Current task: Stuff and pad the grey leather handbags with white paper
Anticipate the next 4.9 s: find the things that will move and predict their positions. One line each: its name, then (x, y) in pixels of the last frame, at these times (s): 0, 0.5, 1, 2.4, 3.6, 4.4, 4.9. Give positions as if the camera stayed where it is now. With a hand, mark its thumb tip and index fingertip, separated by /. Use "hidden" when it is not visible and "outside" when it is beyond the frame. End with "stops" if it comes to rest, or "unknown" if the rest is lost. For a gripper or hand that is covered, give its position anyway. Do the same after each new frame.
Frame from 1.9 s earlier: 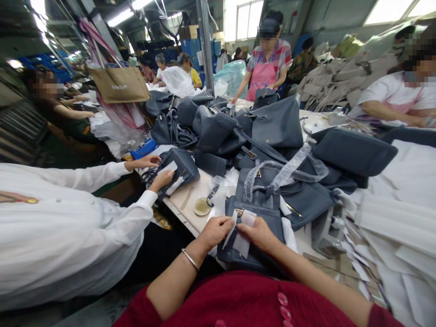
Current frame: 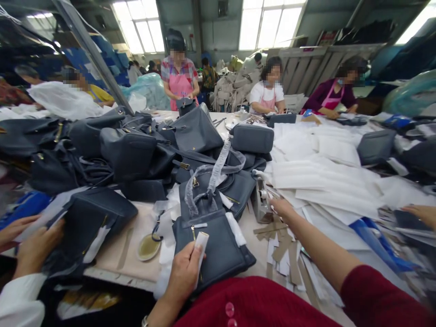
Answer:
white padding paper sheet: (200, 250) (200, 246) (205, 248) (197, 266) (202, 269) (199, 246) (199, 243)
left hand: (201, 245)/(205, 250) (203, 246)/(205, 244) (205, 254)/(205, 249) (195, 255)/(203, 245) (196, 281)/(200, 289) (195, 268)/(197, 266) (196, 264)/(196, 262)

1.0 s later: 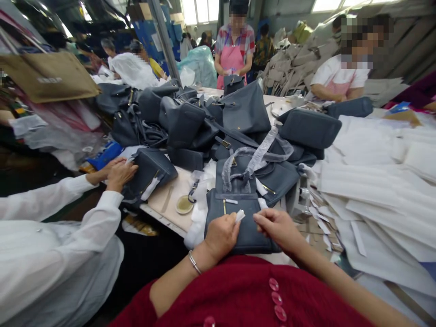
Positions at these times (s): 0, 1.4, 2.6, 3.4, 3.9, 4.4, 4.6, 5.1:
white padding paper sheet: (238, 219) (230, 230) (234, 234) (233, 215) (233, 213) (233, 218) stops
left hand: (239, 223)/(238, 220) (232, 220)/(237, 216) (227, 241)/(229, 248) (229, 230)/(228, 230) (229, 228)/(228, 227) (223, 231)/(224, 236) (226, 233)/(226, 236) (225, 235)/(225, 223)
right hand: (257, 217)/(260, 227) (242, 220)/(242, 206) (232, 238)/(231, 237) (309, 195)/(305, 197) (308, 214)/(308, 222) (313, 224)/(311, 231) (278, 221)/(278, 229) (230, 232)/(233, 240)

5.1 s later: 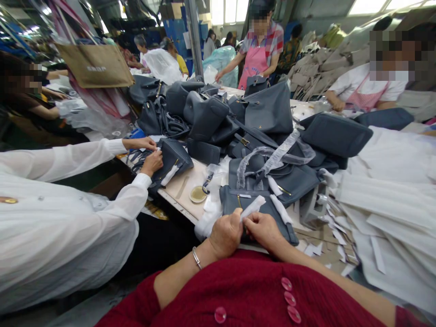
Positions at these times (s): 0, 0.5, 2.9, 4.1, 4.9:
grey leather handbag: (255, 209) (255, 209) outside outside outside
grey leather handbag: (335, 137) (335, 137) (335, 137) (355, 113) (272, 195)

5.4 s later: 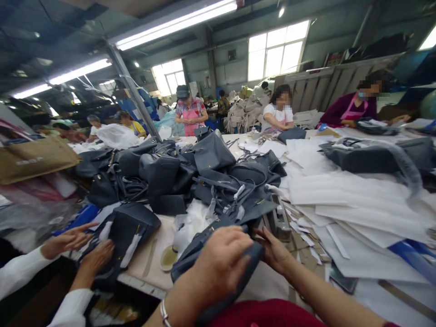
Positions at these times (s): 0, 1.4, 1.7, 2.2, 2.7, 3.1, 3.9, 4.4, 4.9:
grey leather handbag: (218, 254) (242, 132) (247, 146) (252, 162) stops
grey leather handbag: (228, 195) (228, 195) (228, 195) (238, 191) (233, 218) (241, 258) (226, 249) (221, 224) (232, 246)
left hand: (247, 257)/(254, 246) (207, 220)/(207, 223) (234, 231)/(233, 235) (235, 213)/(233, 214) (213, 225)/(213, 220) (220, 255)/(217, 248) (245, 256)/(250, 267) (230, 259)/(233, 267) (225, 254)/(227, 264)
right hand: (261, 224)/(250, 228) (274, 115)/(266, 116) unknown

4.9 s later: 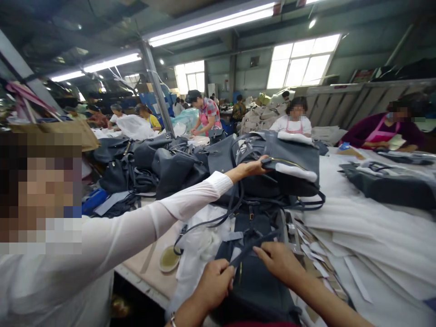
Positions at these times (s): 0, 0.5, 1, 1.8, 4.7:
grey leather handbag: (253, 272) (253, 280) (249, 271) (249, 266) (255, 283)
translucent strap sleeve: hidden hidden hidden (217, 277) (163, 240)
left hand: (233, 272)/(234, 284) (231, 267)/(233, 279) (213, 249)/(215, 251) (210, 264)/(208, 277) (164, 248)/(167, 253)
right hand: (255, 248)/(261, 263) (254, 256)/(253, 261) (249, 261)/(251, 274) (241, 257)/(242, 269) (245, 258)/(243, 265)

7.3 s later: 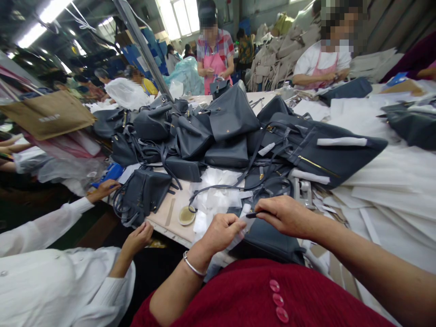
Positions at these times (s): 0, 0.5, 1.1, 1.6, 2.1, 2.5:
right hand: (260, 215)/(257, 216) (258, 218)/(256, 221) (260, 208)/(263, 213) (257, 209)/(260, 214) (252, 204)/(257, 212) (249, 205)/(245, 206)

